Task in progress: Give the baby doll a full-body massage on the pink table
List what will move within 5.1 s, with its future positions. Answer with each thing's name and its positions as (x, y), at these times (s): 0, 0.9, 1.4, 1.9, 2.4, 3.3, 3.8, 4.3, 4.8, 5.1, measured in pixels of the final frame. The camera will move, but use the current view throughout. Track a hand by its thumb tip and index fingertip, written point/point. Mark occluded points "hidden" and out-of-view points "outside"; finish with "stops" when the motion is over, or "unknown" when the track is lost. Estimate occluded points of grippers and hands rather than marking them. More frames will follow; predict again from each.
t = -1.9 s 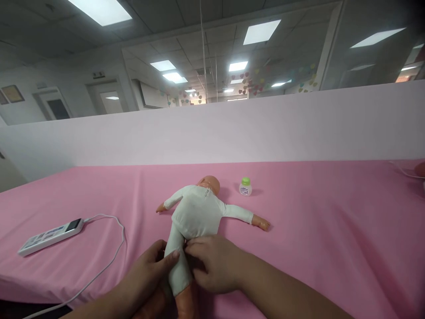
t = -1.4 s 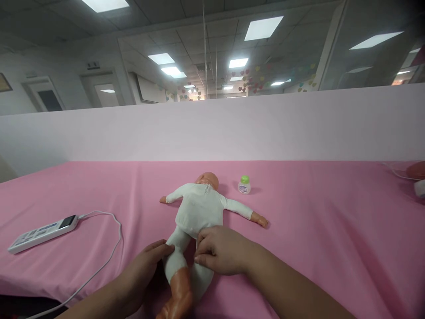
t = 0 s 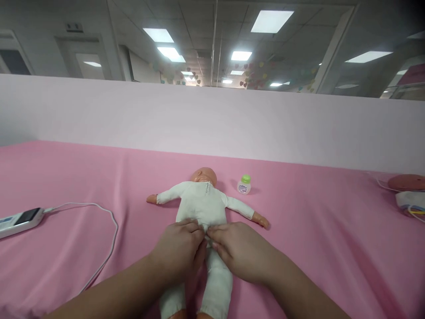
left hand: (209, 245)/(211, 248) (199, 235)/(202, 241) (195, 231)/(207, 221) (194, 235)/(200, 213) (200, 210)/(192, 224) (198, 216)/(206, 198) (197, 218)/(208, 196) (197, 219)/(209, 196) (198, 219)/(203, 194) (193, 202)/(193, 190)
right hand: (217, 245)/(211, 251) (208, 234)/(203, 245) (202, 235)/(199, 224) (203, 228)/(202, 210) (209, 217)/(204, 207) (208, 222)/(209, 197) (207, 227)/(208, 194) (207, 227)/(206, 195) (205, 226)/(210, 194) (211, 213)/(214, 197)

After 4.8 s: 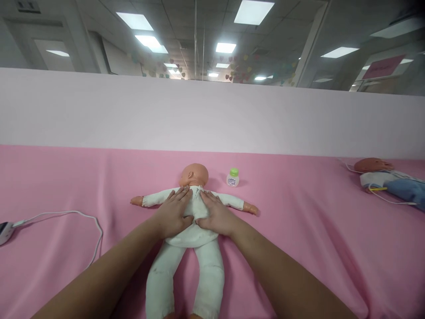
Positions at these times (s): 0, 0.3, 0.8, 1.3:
left hand: (189, 217)/(193, 192) (183, 201)/(182, 189) (181, 193)/(181, 201) unknown
right hand: (196, 223)/(200, 192) (201, 210)/(204, 194) (201, 205)/(207, 199) (207, 198)/(206, 202)

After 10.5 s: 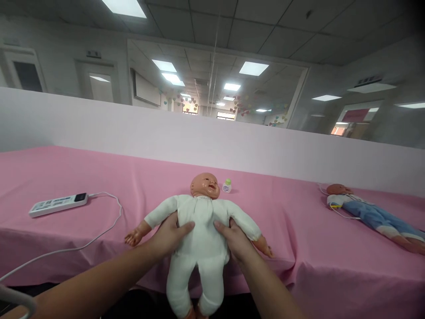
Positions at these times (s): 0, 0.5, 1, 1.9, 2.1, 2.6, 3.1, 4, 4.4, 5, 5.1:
baby doll in white outfit: (202, 235) (202, 212) stops

